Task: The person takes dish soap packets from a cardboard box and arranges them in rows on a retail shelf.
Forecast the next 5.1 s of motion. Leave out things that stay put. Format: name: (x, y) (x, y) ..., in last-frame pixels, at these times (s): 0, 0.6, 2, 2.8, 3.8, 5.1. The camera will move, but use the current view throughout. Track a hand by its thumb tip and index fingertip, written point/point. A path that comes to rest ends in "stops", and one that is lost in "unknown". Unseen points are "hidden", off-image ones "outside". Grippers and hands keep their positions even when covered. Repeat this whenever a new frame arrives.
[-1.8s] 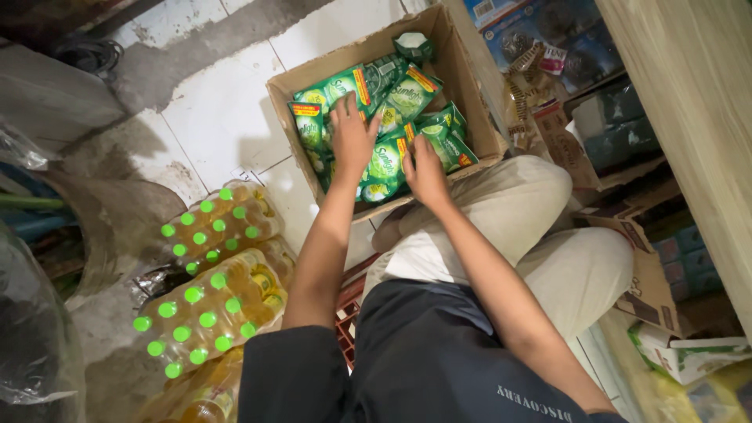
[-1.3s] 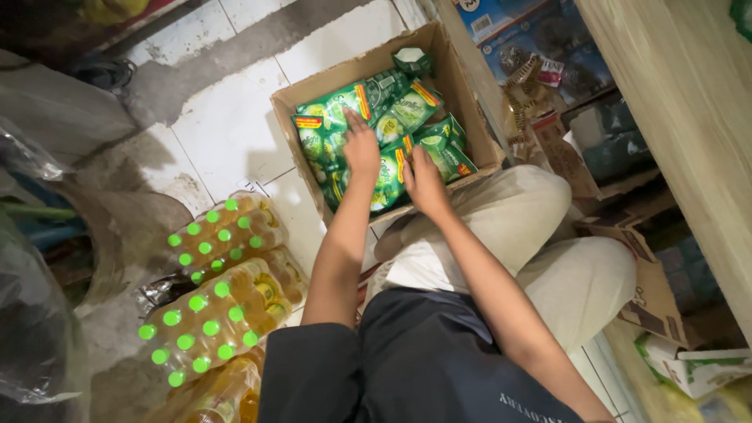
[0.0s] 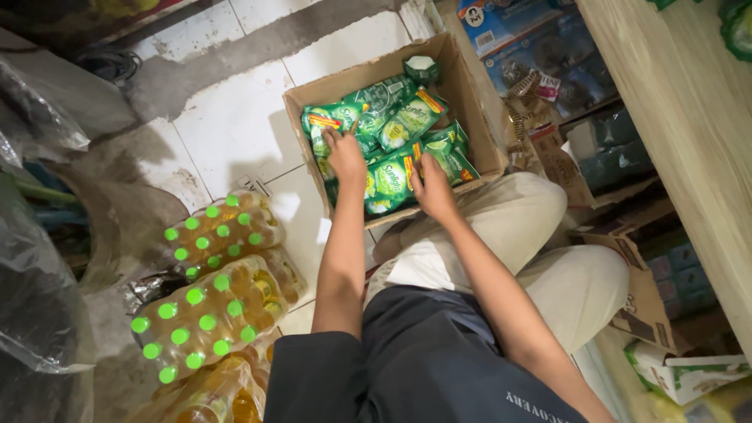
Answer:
green Sunlight dish soap packet: (333, 122) (345, 122) outside outside outside outside
bunch of green dish soap packets: (391, 177) (391, 173) outside outside outside outside
left hand: (347, 142)/(345, 136) (346, 136)/(349, 133) outside outside outside outside
right hand: (414, 170)/(420, 166) (412, 167)/(420, 163) outside outside outside outside

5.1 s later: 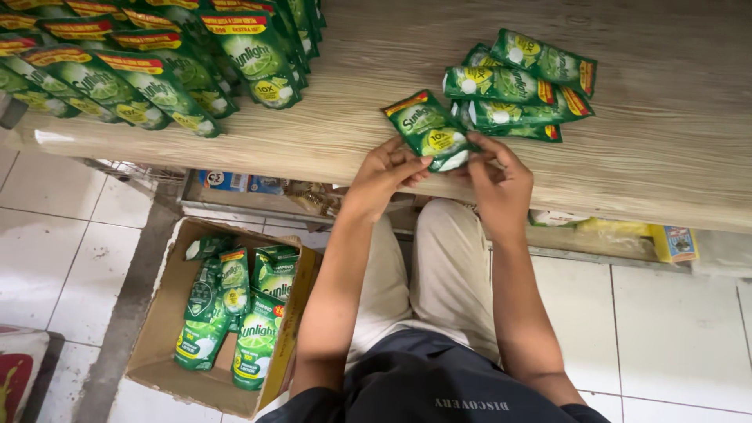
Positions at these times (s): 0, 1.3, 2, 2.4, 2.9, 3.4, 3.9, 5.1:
green Sunlight dish soap packet: (428, 130) (268, 117) (252, 92) (245, 80) stops
green Sunlight dish soap packet: (498, 85) (498, 85) (498, 85) (498, 85) (493, 86) (405, 120) (401, 124) (408, 139)
left hand: (426, 162)/(420, 138) (276, 173)/(243, 139) (282, 156)/(254, 126) (296, 172)/(277, 139) (309, 169)/(312, 143) (329, 174)/(319, 144) (381, 170)/(378, 144) (390, 183)/(374, 159)
right hand: (473, 156)/(471, 136) (286, 149)/(301, 138) (282, 133)/(288, 115) (307, 122)/(312, 92) (433, 100)/(461, 64) (424, 153)/(409, 142) (406, 176)/(408, 154) (430, 178)/(449, 155)

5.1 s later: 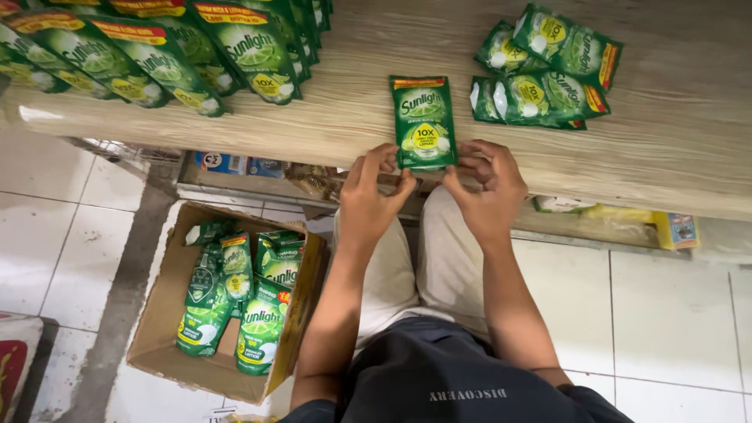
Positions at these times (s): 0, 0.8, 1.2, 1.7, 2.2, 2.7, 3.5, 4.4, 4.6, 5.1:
green Sunlight dish soap packet: (423, 122) (424, 126) (426, 122) (424, 130) (433, 146) (463, 99) (328, 101) (253, 80) (251, 79) (258, 82)
left hand: (407, 170)/(392, 145) (414, 174)/(408, 145) (426, 176)/(418, 152) (406, 178)/(403, 150) (405, 174)/(409, 157) (418, 117)/(420, 102) (287, 160)/(238, 146) (277, 146)/(242, 124) (276, 146)/(240, 124) (276, 145)/(212, 120)
right hand: (449, 165)/(470, 142) (437, 175)/(453, 142) (445, 172)/(460, 144) (453, 176)/(470, 148) (454, 203)/(478, 139) (477, 116)/(483, 111) (338, 140)/(344, 123) (270, 124)/(282, 107) (277, 128)/(293, 86) (281, 131)/(295, 86)

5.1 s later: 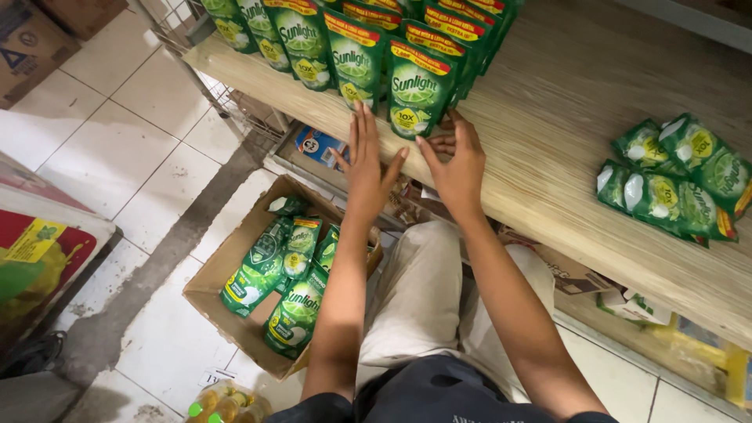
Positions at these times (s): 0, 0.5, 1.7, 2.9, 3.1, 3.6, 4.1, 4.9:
left hand: (406, 148)/(365, 108) (407, 149)/(363, 108) (400, 148)/(356, 113) (402, 150)/(394, 117) stops
right hand: (418, 138)/(448, 104) (418, 136)/(448, 104) (439, 126)/(461, 101) (439, 125)/(472, 79) (441, 123)/(478, 78) (444, 115)/(478, 61) (466, 108)/(493, 49) (487, 84)/(510, 43)

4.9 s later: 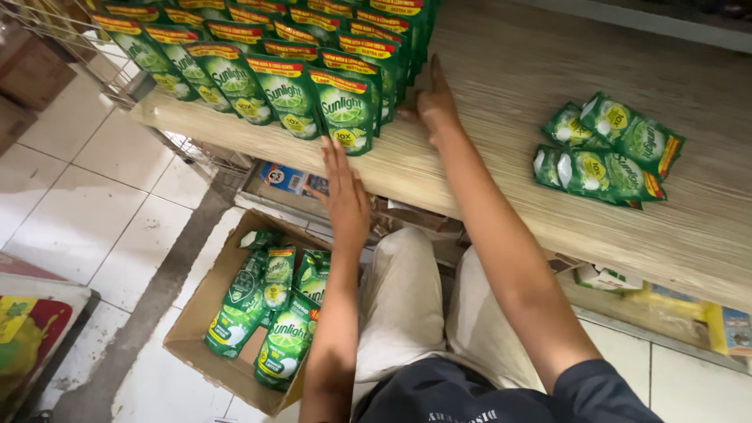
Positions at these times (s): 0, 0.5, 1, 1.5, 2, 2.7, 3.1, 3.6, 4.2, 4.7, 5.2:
green Sunlight dish soap packet: (609, 174) (609, 174) (609, 174) (609, 174) (515, 172) (481, 178) (483, 182) (484, 201) (504, 188) (496, 155) (473, 58)
left hand: (355, 175)/(338, 143) (408, 168)/(403, 132) (406, 169)/(405, 131) (404, 169)/(397, 128) (445, 206)/(447, 167) (463, 221)/(467, 198) (459, 222)/(453, 192) (461, 212)/(462, 199) (465, 201)/(468, 187) (460, 164)/(465, 154) (456, 135)/(438, 101)
right hand: (422, 98)/(436, 58) (424, 94)/(439, 50) (425, 84)/(431, 40) (542, 152)/(558, 126) (495, 219)/(488, 194) (501, 221)/(505, 206) (504, 227)/(511, 215) (502, 260)/(518, 224) (498, 230)/(503, 222) (479, 189)/(505, 168) (458, 98)/(482, 83)

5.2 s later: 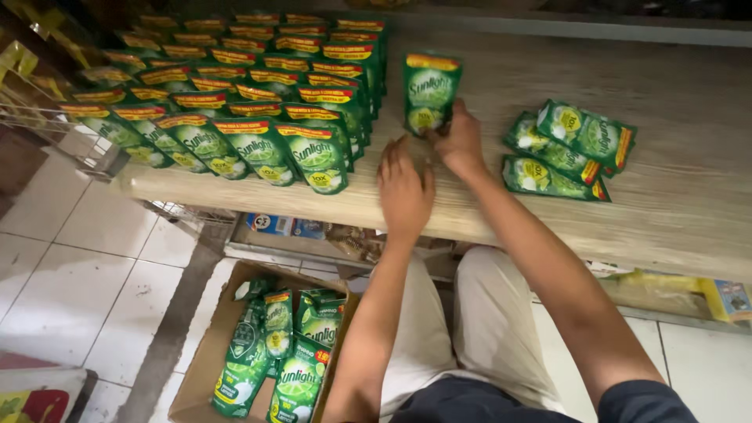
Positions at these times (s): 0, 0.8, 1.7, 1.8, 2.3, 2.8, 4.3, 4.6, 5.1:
green Sunlight dish soap packet: (430, 94) (411, 63) (465, 107) stops
green Sunlight dish soap packet: (555, 181) (555, 181) (530, 190) (504, 193) (478, 195) (489, 194) (469, 174) (454, 153) (419, 83)
left hand: (427, 166)/(404, 138) (427, 166)/(409, 142) (424, 180)/(424, 160) (429, 198)/(439, 177) (482, 246)/(472, 226) (475, 237)/(469, 220) (445, 179)/(435, 174) (415, 157)/(405, 138) (424, 169)/(412, 149)
right hand: (423, 131)/(443, 114) (416, 100)/(430, 80) (472, 215)/(501, 188) (467, 227)/(480, 200) (506, 240)/(512, 222) (508, 236)/(517, 228) (470, 206)/(480, 184) (446, 179)/(458, 164) (414, 113)/(429, 93)

